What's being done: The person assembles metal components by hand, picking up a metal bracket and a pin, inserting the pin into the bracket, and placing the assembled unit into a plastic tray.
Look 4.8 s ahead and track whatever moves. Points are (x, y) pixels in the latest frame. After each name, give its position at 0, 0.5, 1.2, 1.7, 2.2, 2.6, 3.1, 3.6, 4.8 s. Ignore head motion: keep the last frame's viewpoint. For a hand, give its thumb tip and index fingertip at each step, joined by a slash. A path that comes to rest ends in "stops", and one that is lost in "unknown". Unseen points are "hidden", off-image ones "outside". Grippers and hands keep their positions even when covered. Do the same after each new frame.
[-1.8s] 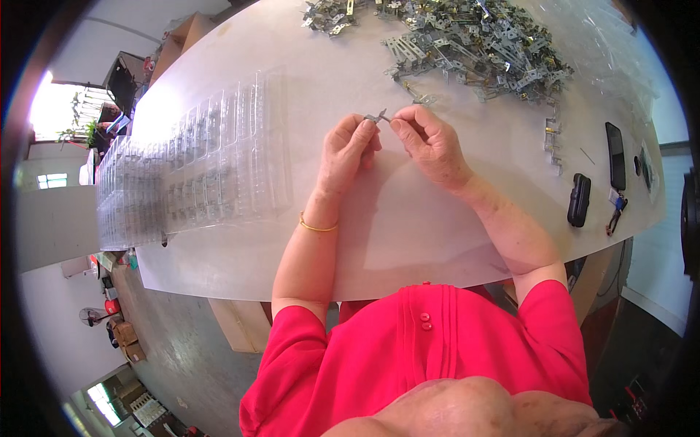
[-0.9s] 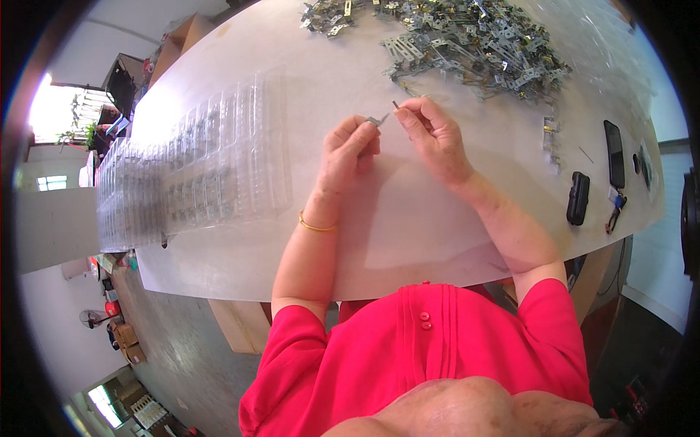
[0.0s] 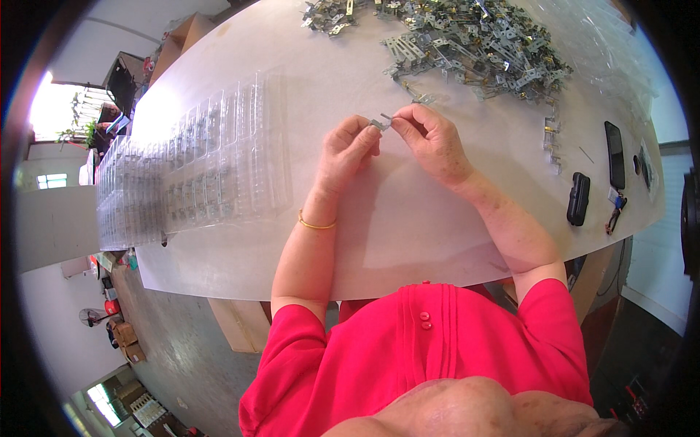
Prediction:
thin metal pin: (387, 117) (387, 122) (399, 102) (394, 102) (392, 118) (395, 110) (391, 122) (392, 117) (391, 115)
slotted metal bracket: (377, 125) (389, 134) (388, 120) (380, 102) (386, 104) (391, 109) (364, 104) (352, 106) (289, 86)
left hand: (374, 126)/(377, 137) (394, 142)/(391, 145) (382, 130)/(385, 124) (377, 125)/(377, 117) (387, 129)/(375, 115) (391, 129)/(379, 114) (364, 116)/(358, 115) (358, 113)/(346, 118) (287, 99)/(282, 101)
right hand: (395, 123)/(398, 120) (396, 127)/(391, 126) (405, 109)/(401, 108) (406, 110)/(407, 107) (399, 124)/(401, 118) (404, 119)/(406, 115) (400, 128)/(401, 125) (400, 125)/(401, 122) (400, 122)/(402, 121)

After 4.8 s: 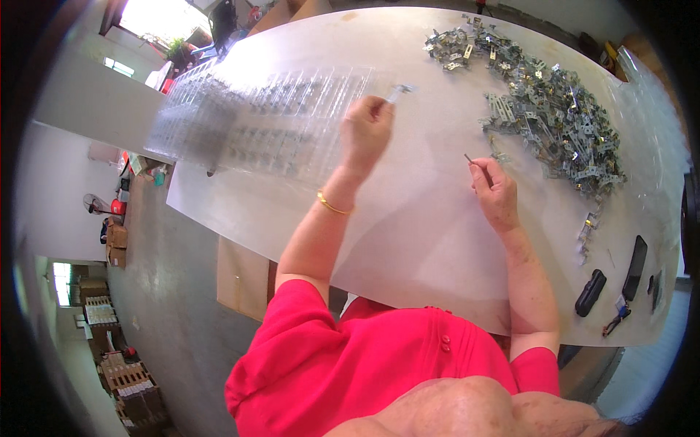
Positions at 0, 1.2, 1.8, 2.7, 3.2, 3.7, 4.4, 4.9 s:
thin metal pin: (468, 158) (465, 162) (464, 163) (471, 175) (477, 167) (477, 167) (466, 135) (458, 127)
slotted metal bracket: (396, 95) (313, 93) (315, 90) hidden hidden hidden hidden hidden
slotted metal bracket: (494, 146) (494, 146) (494, 146) (498, 147) (458, 153) (469, 137) (436, 118) (446, 120)
left hand: (390, 105)/(384, 105) (313, 94)/(305, 99) (313, 92)/(309, 92) (486, 139)/(476, 133) (445, 141)/(431, 135) (453, 144)/(443, 145) (441, 129)/(434, 115) (445, 135)/(440, 121)
right hand: (473, 167)/(474, 168) (470, 170)/(472, 169) (471, 171)/(473, 170) (480, 179)/(474, 183) (485, 171)/(479, 175) (484, 170)/(477, 174) (472, 142)/(466, 145) (462, 133)/(459, 135)

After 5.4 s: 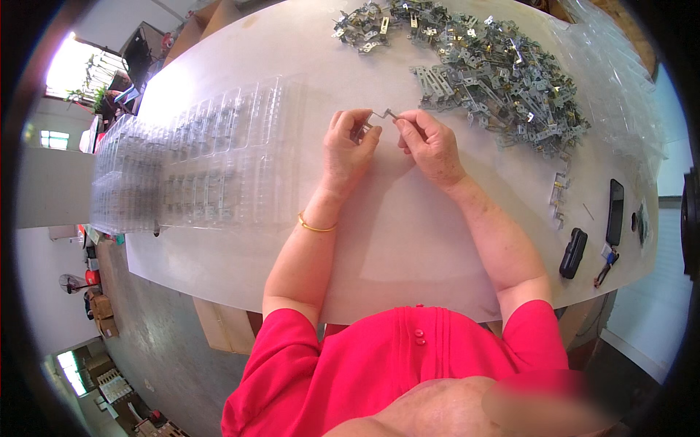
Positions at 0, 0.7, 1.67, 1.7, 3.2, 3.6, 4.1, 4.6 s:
thin metal pin: (394, 116) (393, 119) (394, 115) (394, 115) (399, 119) (415, 99) (409, 105) (387, 114)
left hand: (376, 129)/(369, 114) (385, 137)/(384, 118) (375, 127)/(370, 114) (376, 128)/(370, 115) (389, 133)/(384, 119) (350, 112)/(372, 108) (359, 112)/(373, 100) (357, 115)/(371, 120)
right hand: (399, 122)/(398, 125) (398, 124)/(399, 120) (398, 123)/(397, 119) (398, 124)/(398, 120) (403, 124)/(403, 122) (417, 104)/(411, 106) (411, 110)/(404, 112) (395, 122)/(389, 123)

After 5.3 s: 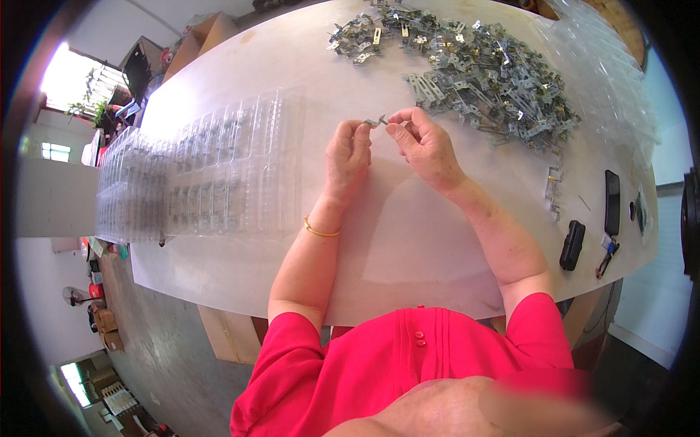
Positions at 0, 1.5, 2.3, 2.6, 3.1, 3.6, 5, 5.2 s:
thin metal pin: (385, 122) (391, 119) (395, 120) (397, 114) (405, 107) (388, 116) (395, 116) (400, 118)
slotted metal bracket: (373, 123) (378, 121) (400, 140) (389, 128) (395, 129) (378, 111) (380, 113) (391, 118)
left hand: (365, 127)/(370, 130) (366, 123)/(375, 132) (398, 145)/(393, 143) (386, 135)/(379, 131) (387, 142)/(394, 141) (382, 132)/(379, 124) (377, 129)/(374, 125) (385, 135)/(385, 131)
right hand: (391, 129)/(392, 126) (395, 125)/(395, 128) (398, 125)/(393, 123) (400, 119)/(396, 118) (409, 112)/(404, 110) (399, 125)/(395, 115) (403, 124)/(400, 125) (407, 120)/(400, 119)

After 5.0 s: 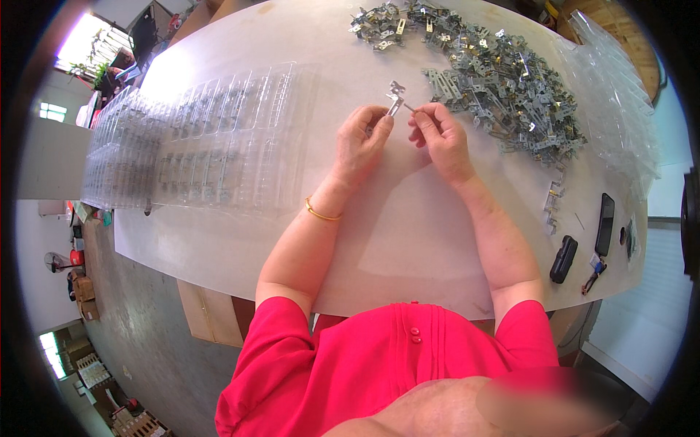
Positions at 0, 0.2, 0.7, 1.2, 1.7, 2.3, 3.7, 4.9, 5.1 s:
thin metal pin: (409, 107) (414, 110) (417, 109) (419, 107) (413, 105) (412, 108) (377, 155) (371, 163) (390, 149)
slotted metal bracket: (395, 102) (406, 109) (406, 110) (400, 104) (302, 101) (234, 155) hidden hidden hidden
slotted metal bracket: hidden hidden hidden hidden hidden hidden hidden (407, 85) (388, 95)
left hand: (390, 118)/(386, 113) (398, 124)/(396, 121) (408, 129)/(402, 118) (397, 123)/(389, 116) (297, 123)/(293, 119) (234, 164)/(229, 165) (313, 120)/(306, 123) (413, 88)/(403, 89) (393, 98)/(384, 102)
right hand: (416, 117)/(413, 116) (421, 113)/(414, 111) (423, 115)/(415, 112) (425, 114)/(417, 110) (421, 112)/(414, 111) (419, 115)/(412, 113) (389, 155)/(387, 153) (386, 161)/(382, 158) (394, 152)/(391, 152)

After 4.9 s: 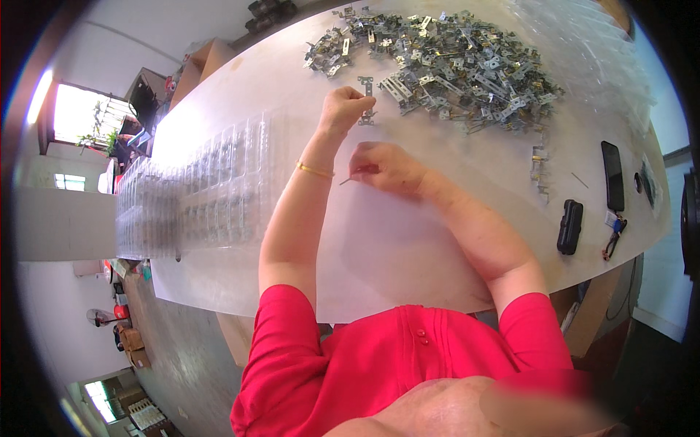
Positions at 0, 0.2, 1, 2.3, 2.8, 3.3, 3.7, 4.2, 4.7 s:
thin metal pin: (346, 181) (357, 165) (370, 122) (356, 130) (370, 114) (360, 128) (361, 129) (357, 131) (371, 118)
slotted metal bracket: (366, 101) (349, 116) (363, 137) (359, 138) (353, 134) (346, 130) (349, 132) (365, 139) (370, 147)
left hand: (372, 101)/(365, 105) (353, 117)/(348, 122) (368, 145)/(359, 141) (354, 140)/(355, 142) (347, 136)/(356, 139) (335, 134)/(346, 136) (341, 136)/(350, 138) (354, 140)/(358, 142) (365, 149)/(371, 153)
right hand: (359, 176)/(355, 174) (361, 166)/(359, 166) (376, 122)/(371, 122) (368, 136)/(363, 131) (375, 125)/(375, 126) (367, 135)/(370, 132) (368, 135)/(370, 134) (375, 135)/(366, 132) (372, 128)/(368, 130)

